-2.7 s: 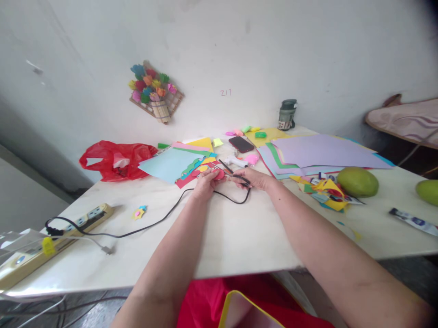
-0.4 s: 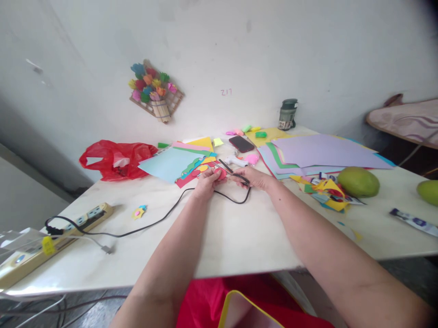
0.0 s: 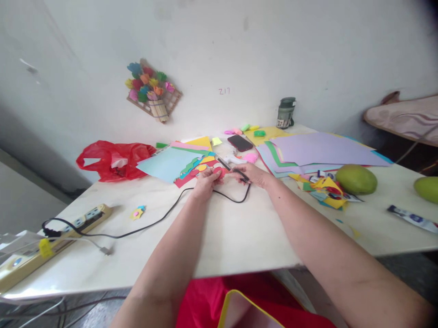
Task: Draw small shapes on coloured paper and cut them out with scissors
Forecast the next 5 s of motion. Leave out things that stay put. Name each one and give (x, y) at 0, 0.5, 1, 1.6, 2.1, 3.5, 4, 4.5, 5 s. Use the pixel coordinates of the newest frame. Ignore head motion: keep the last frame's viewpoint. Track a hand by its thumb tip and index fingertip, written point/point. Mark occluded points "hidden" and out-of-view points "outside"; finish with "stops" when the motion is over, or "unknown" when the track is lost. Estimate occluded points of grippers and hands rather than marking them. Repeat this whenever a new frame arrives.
left hand: (223, 172)/(217, 175) (227, 175)/(222, 178) (230, 178)/(224, 181) (228, 175)/(224, 177) (225, 173)/(222, 174) (219, 167)/(216, 172) stops
right hand: (228, 177)/(232, 176) (228, 174)/(230, 165) (229, 174)/(229, 164) (227, 174)/(227, 165) (229, 168)/(232, 168) (227, 179)/(233, 181) stops

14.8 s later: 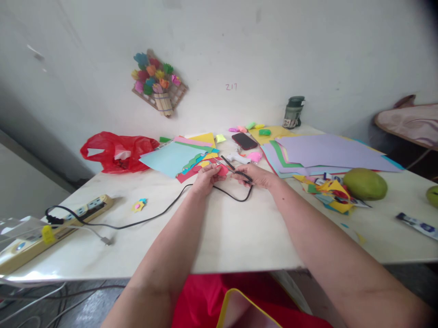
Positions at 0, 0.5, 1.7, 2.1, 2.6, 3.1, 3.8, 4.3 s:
black-handled scissors: (237, 173) (237, 173) (235, 162) (236, 162) (240, 159) (239, 159) (236, 164) (238, 165)
left hand: (222, 167)/(219, 170) (222, 167)/(219, 170) (229, 173)/(224, 175) (227, 171)/(222, 172) (228, 171)/(223, 172) (232, 174)/(227, 175) (231, 173)/(225, 174) (228, 169)/(223, 171)
right hand: (229, 178)/(235, 179) (229, 179)/(235, 180) (229, 174)/(232, 166) (228, 173)/(231, 164) (231, 163)/(234, 160) (234, 171)/(233, 161) (231, 173)/(231, 163) (231, 174)/(235, 170)

